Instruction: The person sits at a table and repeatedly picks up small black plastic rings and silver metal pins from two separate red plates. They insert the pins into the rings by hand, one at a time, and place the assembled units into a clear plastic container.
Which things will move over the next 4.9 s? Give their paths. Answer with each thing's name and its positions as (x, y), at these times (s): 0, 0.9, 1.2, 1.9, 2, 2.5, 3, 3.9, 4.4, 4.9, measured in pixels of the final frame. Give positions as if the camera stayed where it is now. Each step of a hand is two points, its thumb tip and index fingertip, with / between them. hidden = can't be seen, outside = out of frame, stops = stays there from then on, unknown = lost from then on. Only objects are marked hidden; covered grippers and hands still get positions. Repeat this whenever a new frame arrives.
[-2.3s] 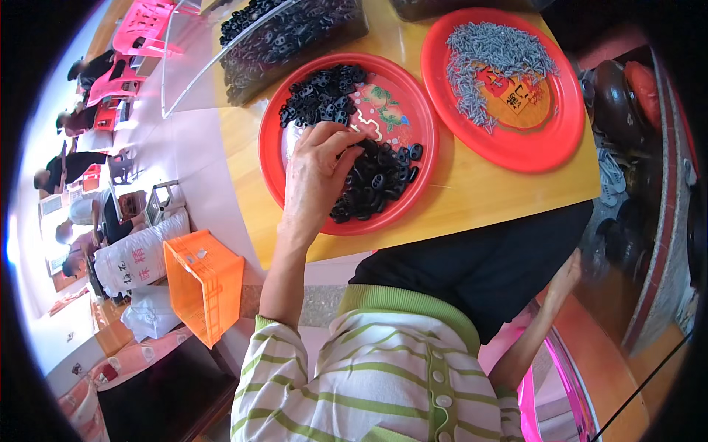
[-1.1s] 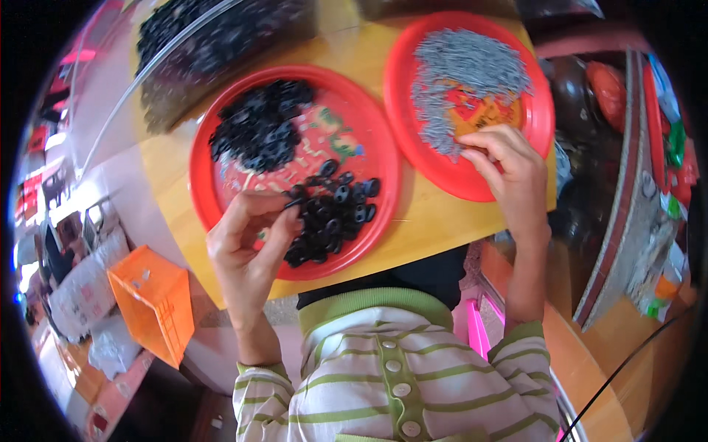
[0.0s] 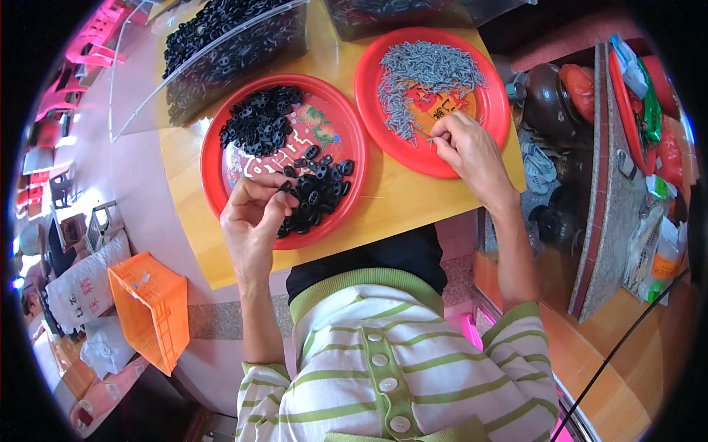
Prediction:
small black plastic ring: (284, 188) (355, 182) (359, 185) (340, 200) (339, 198) (322, 187) (323, 188) (330, 189) (323, 204) (299, 206)
silver metal pin: (430, 138) (377, 173) (364, 180) (339, 198) (340, 196) (325, 191) (330, 186) (335, 190) (328, 203) (306, 205)
left hand: (281, 192)/(278, 195) (349, 189)/(352, 170) (357, 194)/(353, 180) (330, 203)/(336, 200) (330, 205)/(334, 190) (316, 193)/(321, 186) (316, 194)/(326, 189) (326, 196)/(333, 191) (321, 209)/(328, 205) (301, 213)/(303, 209)
right hand: (442, 141)/(445, 136) (387, 176)/(386, 161) (373, 181)/(378, 170) (353, 201)/(350, 195) (354, 193)/(352, 186) (345, 196)/(337, 185) (348, 183)/(342, 176) (346, 189)/(342, 182) (342, 202)/(338, 195) (330, 155)/(334, 143)

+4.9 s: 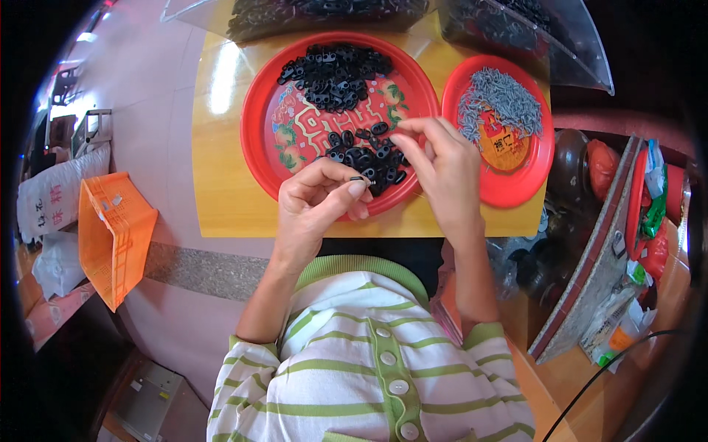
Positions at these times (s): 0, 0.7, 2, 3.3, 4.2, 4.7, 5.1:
small black plastic ring: (357, 179) (353, 171) (375, 175) (382, 173) (401, 163) (412, 190) (413, 180)
small black plastic ring: hidden (402, 140) (393, 180) (394, 176) (406, 162) (415, 189) (416, 179)
left hand: (358, 187)/(361, 183) (351, 178)/(355, 171) (372, 182)/(375, 175) (369, 176)/(377, 174) (381, 165)/(391, 164) (405, 201)/(405, 177) (405, 195)/(405, 172)
right hand: (403, 140)/(410, 130) (407, 148)/(404, 136) (408, 189)/(402, 166) (410, 181)/(402, 162) (405, 181)/(416, 155) (414, 205)/(420, 182) (415, 193)/(418, 178)

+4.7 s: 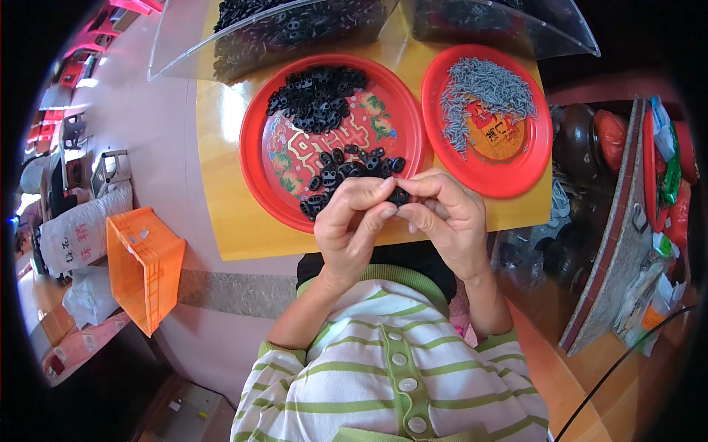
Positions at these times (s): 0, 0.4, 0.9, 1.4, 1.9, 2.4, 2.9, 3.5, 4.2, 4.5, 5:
small black plastic ring: hidden hidden hidden hidden (402, 194) (390, 198) (379, 190) (381, 183) (377, 178) (375, 182) (369, 180)
silver metal pin: hidden hidden hidden hidden hidden hidden (390, 188) (388, 183) (385, 179) (382, 184) (377, 184)
left hand: (393, 208)/(388, 186) (394, 202)/(389, 181) (336, 156)/(334, 143) (348, 155)/(346, 147) (393, 201)/(384, 194) (385, 208)/(387, 178) (369, 197)/(375, 187) (370, 186)/(377, 179) (369, 183)/(378, 176) (368, 188)/(376, 178) (361, 187)/(367, 177)
right hand: (401, 211)/(403, 188) (402, 200)/(402, 184) outside (490, 169)/(495, 163) (490, 166)/(495, 165) (501, 165)/(500, 156) (406, 192)/(403, 180) (400, 185)/(397, 175) (396, 185)/(395, 171) (396, 185)/(393, 178) (392, 184)/(390, 168)

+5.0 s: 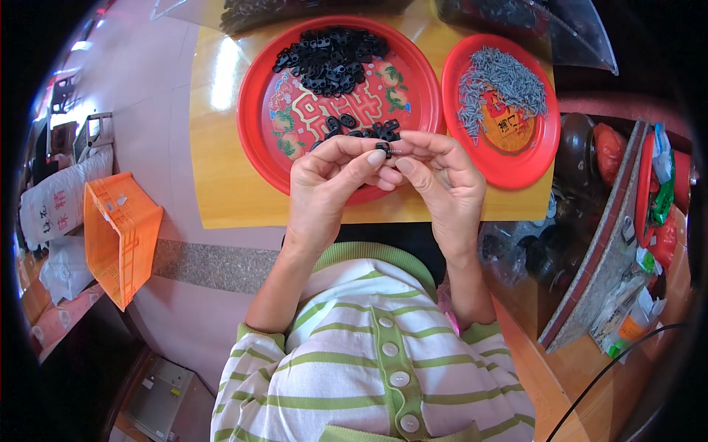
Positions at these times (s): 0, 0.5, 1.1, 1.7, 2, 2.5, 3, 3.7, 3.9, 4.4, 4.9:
small black plastic ring: (383, 149) (367, 162) (334, 178) (353, 104) (365, 110) (363, 121) (366, 115) (376, 119) (378, 118) (390, 117) (384, 116)
silver metal pin: (392, 155) (376, 163) hidden hidden hidden hidden hidden hidden hidden hidden hidden
small black plastic ring: hidden hidden (352, 119) (402, 99) (404, 112) (396, 115) (394, 114) (394, 114) (393, 114) (401, 114) (395, 112)
left hand: (374, 155)/(380, 146) (366, 171)/(370, 160) (334, 184)/(334, 179) (352, 112)/(352, 105) (365, 121)/(364, 112) (362, 128)/(361, 119) (367, 125)/(366, 117) (365, 126)/(373, 114) (368, 127)/(377, 115) (382, 129)/(386, 115) (372, 127)/(381, 115)
right hand: (408, 156)/(408, 139) (390, 169)/(387, 163) (357, 124)/(360, 110) (414, 107)/(405, 86) (420, 118)/(409, 98) (411, 123)/(409, 103) (411, 124)/(406, 104) (412, 126)/(407, 105) (410, 128)/(404, 107) (423, 124)/(416, 107) (414, 122)/(410, 106)

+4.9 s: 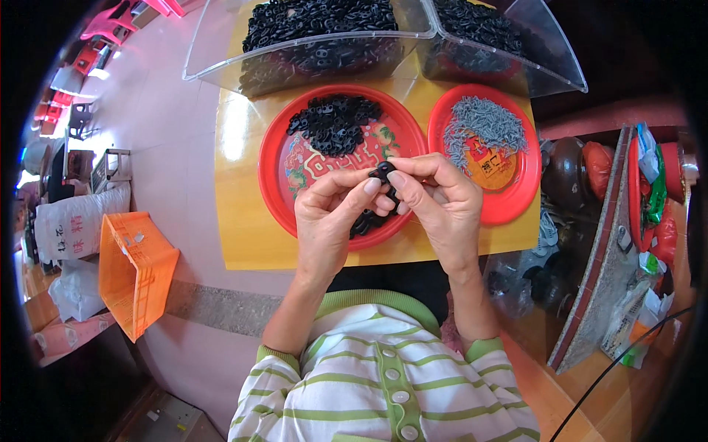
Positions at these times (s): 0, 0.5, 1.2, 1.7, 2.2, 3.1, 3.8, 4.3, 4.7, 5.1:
left hand: (369, 184)/(376, 173) (369, 181)/(375, 173) (364, 173)/(373, 170) (356, 171)/(364, 171) (370, 183)/(377, 163) (319, 161)/(322, 154) (343, 186)/(347, 172) (386, 183)/(382, 175) (381, 188)/(379, 176) (386, 191)/(384, 178)
right hand: (400, 178)/(396, 165) (402, 176)/(395, 164) (394, 174)/(391, 159) (376, 186)/(387, 155) (386, 197)/(391, 172) (502, 64)/(509, 48) (441, 173)/(441, 163) (482, 194)/(485, 188) (466, 188)/(472, 187) (470, 188)/(476, 187)

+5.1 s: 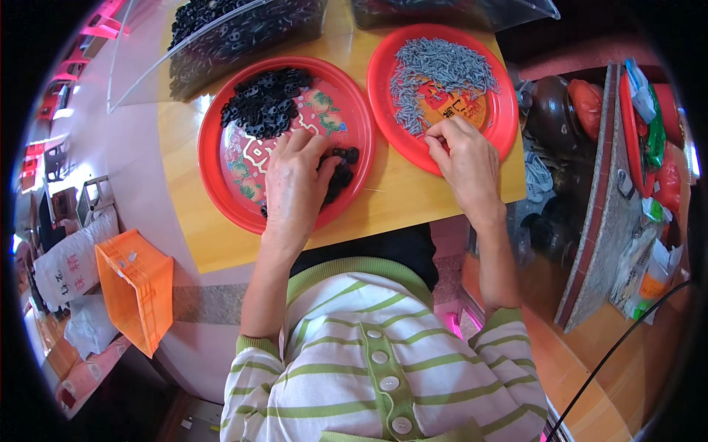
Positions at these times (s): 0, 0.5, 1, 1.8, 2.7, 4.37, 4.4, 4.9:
small black plastic ring: hidden (342, 149) (306, 184) (289, 189) (297, 183) (257, 185) (263, 187) (290, 186)
silver metal pin: hidden (436, 134) (343, 168) (291, 188) (303, 186) hidden hidden hidden
small black plastic ring: hidden hidden hidden hidden hidden (299, 163) (297, 166) (315, 168)
left hand: (334, 162)/(328, 148) (342, 158)/(335, 150) (301, 192)/(298, 181) (284, 195)/(295, 180) (291, 189)/(302, 180) (249, 191)/(259, 177) (257, 195)/(266, 181) (289, 193)/(296, 181)
right hand: (433, 140)/(440, 138) (447, 141)/(450, 138) (359, 168)/(355, 159) (304, 182)/(297, 172) (318, 183)/(312, 174) (305, 170)/(302, 149) (306, 172)/(303, 150) (328, 178)/(324, 155)

